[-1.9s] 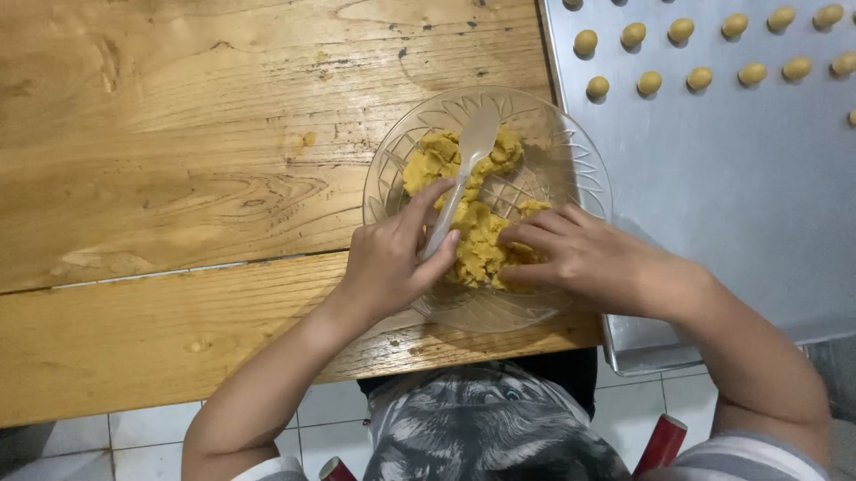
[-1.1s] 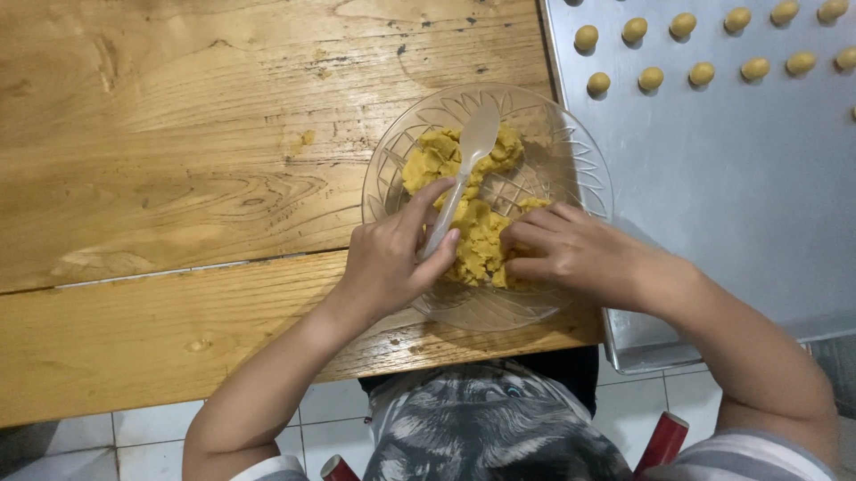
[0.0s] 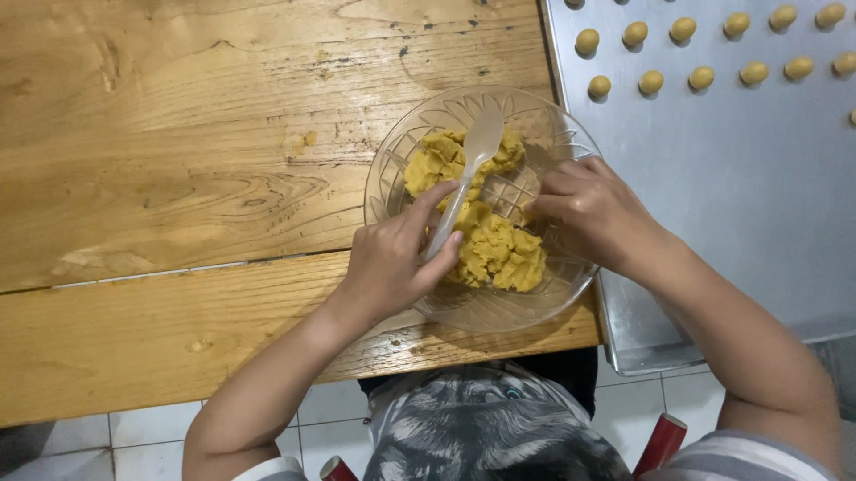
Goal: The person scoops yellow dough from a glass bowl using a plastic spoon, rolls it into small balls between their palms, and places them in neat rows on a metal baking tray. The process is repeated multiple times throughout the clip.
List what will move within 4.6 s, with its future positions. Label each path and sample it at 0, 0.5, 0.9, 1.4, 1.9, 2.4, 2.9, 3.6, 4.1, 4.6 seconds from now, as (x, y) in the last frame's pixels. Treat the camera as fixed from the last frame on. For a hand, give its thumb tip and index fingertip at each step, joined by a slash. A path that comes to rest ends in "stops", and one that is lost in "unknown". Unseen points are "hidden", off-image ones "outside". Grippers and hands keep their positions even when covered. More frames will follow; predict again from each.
small piece of yellow dough: (531, 211) hidden hidden hidden hidden (536, 212) (570, 178) (564, 189) (570, 189) (564, 182)
right hand: (542, 209)/(542, 221) (544, 234)/(518, 219) (530, 211)/(535, 203) (561, 222)/(523, 213) (531, 201)/(527, 193) (526, 224)/(515, 201) (567, 178)/(560, 165) (548, 198)/(538, 188) (543, 197)/(540, 164) (551, 191)/(539, 177)

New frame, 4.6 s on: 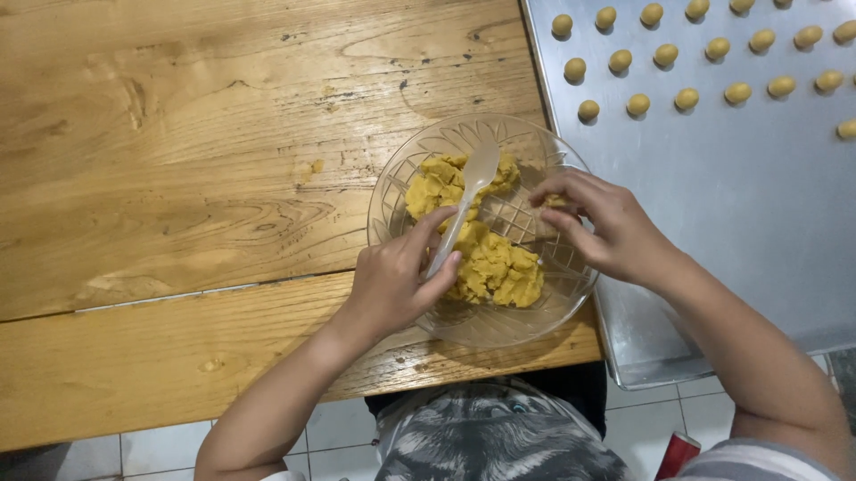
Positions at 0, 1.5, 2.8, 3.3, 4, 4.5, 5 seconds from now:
translucent plastic spoon: (465, 202) (465, 204) (466, 202) (473, 216) (486, 249) (489, 255) (492, 261)
small piece of yellow dough: (555, 202) (583, 218) (632, 231) (554, 200) (524, 229) (536, 235) (539, 237)
left hand: (455, 259)/(453, 215) (454, 259)/(454, 218) (439, 255)/(453, 215) (433, 244)/(454, 224) (456, 267)/(474, 253) (462, 274)/(477, 259) (468, 278)/(480, 262)
right hand: (542, 210)/(530, 198) (544, 240)/(561, 237) (626, 197)/(628, 256) (560, 214)/(543, 169) (536, 230)/(524, 227) (536, 238)/(520, 208) (524, 247)/(511, 232)

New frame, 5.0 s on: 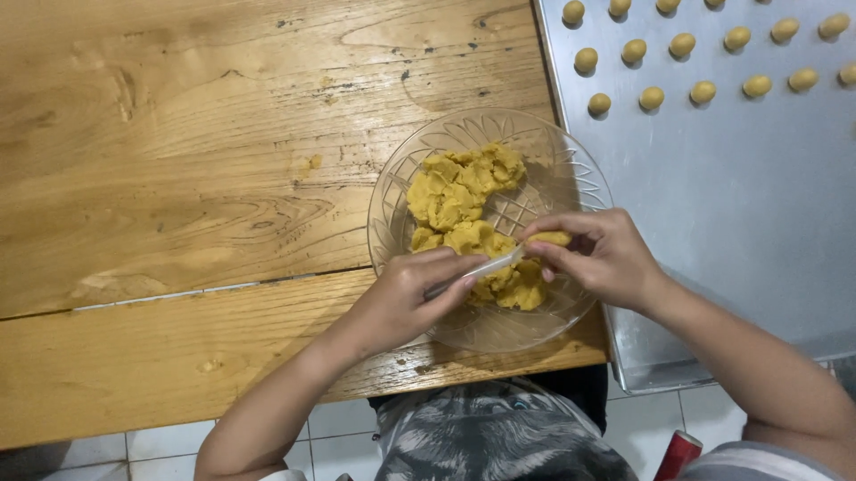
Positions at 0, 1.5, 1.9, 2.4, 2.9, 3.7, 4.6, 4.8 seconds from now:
translucent plastic spoon: (498, 263) (499, 257) (494, 240) (502, 269) (475, 206) (463, 205) (436, 269) (436, 269)
small piece of yellow dough: (547, 239) (550, 234) (542, 214) (549, 234) (597, 210) (616, 279) (584, 309) hidden
left hand: (472, 281)/(485, 264) (469, 279)/(485, 263) (457, 266)/(477, 244) (479, 297)/(497, 269) (444, 249)/(452, 203) (462, 261)/(463, 210) (537, 357)/(534, 230) (561, 393)/(567, 206)
right hand: (531, 249)/(517, 233) (566, 201)/(558, 211) (529, 295)/(522, 252) (531, 247)/(548, 218) (578, 222)/(600, 187) (601, 285)/(624, 266) (574, 304)/(584, 294) (554, 319)/(564, 315)

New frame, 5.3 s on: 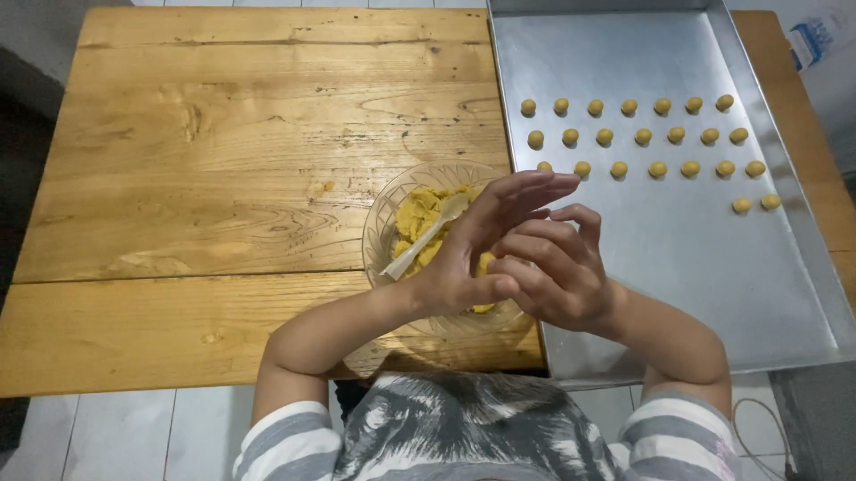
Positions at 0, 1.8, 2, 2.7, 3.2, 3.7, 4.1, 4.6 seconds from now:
left hand: (518, 300)/(551, 169) (408, 155)/(364, 151) (426, 125)/(416, 125) (384, 129)/(425, 109) (395, 156)/(445, 136) (469, 139)/(530, 113) (481, 162)/(527, 137) (485, 171)/(490, 118)
right hand: (492, 271)/(493, 261) (409, 304)/(365, 203) (411, 295)/(355, 203) (432, 275)/(366, 194) (433, 249)/(375, 178) (452, 240)/(396, 155) (453, 214)/(403, 137) (455, 219)/(408, 127)

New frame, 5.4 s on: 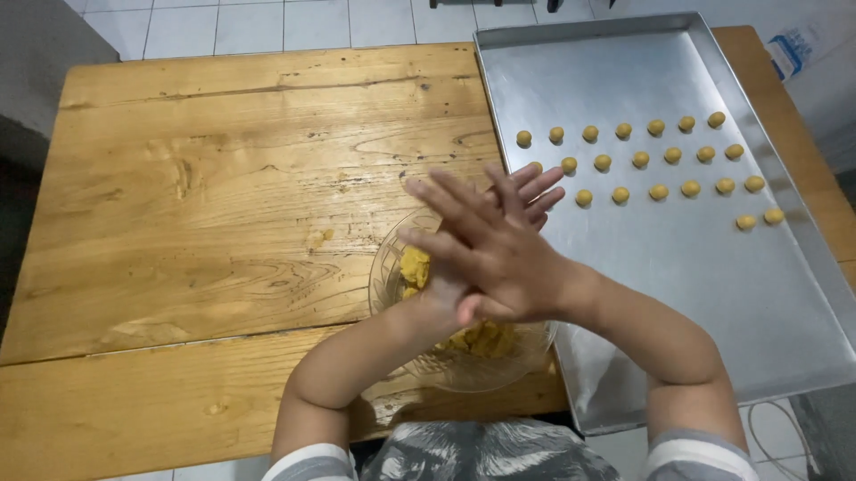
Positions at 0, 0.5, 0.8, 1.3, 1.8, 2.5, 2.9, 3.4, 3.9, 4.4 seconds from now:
small piece of yellow dough: hidden hidden (512, 251) (577, 253) (588, 273) hidden hidden hidden (775, 179) (723, 227)
left hand: (449, 237)/(504, 146) (454, 173)/(513, 162) (513, 205)/(560, 187) (582, 263)/(606, 248) (585, 273)/(598, 245) (587, 280)/(598, 247) (583, 277)/(602, 242) (584, 276)/(596, 239) (594, 272)/(603, 218) (596, 278)/(606, 229)
right hand: (460, 304)/(407, 210) (475, 256)/(464, 233) (504, 253)/(509, 236) (559, 264)/(588, 238) (562, 287)/(593, 263) (567, 277)/(584, 273) (571, 278)/(581, 273) (566, 276)/(574, 274) (759, 183)/(768, 168) (730, 233)/(726, 219)

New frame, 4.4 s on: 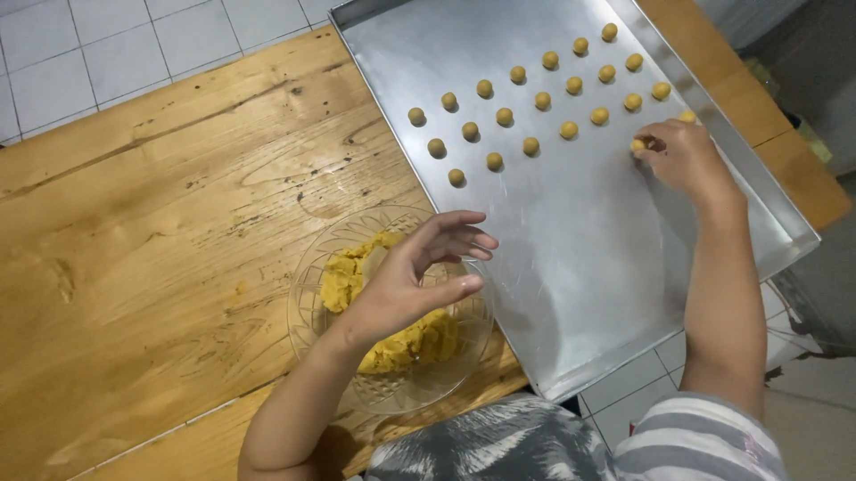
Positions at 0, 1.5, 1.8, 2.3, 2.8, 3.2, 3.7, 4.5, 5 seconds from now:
metal baking tray: (568, 134) (568, 134) (568, 134) (568, 134) (568, 134) (574, 133) (591, 121) (585, 123) (592, 125)
left hand: (480, 280)/(483, 218) (488, 281)/(495, 231) (481, 274)/(489, 227) (436, 236)/(440, 200) (431, 245)/(440, 214) (445, 259)/(458, 232) (478, 284)/(489, 256) (481, 240)/(457, 190) (465, 227)/(442, 194)
right hand: (644, 151)/(638, 137) (657, 134)/(648, 119) (637, 150)/(632, 144) (640, 145)/(637, 135) (505, 358)/(517, 319) (522, 353)/(524, 333) (712, 323)/(655, 309) (653, 284)/(640, 283) (663, 186)/(654, 168)

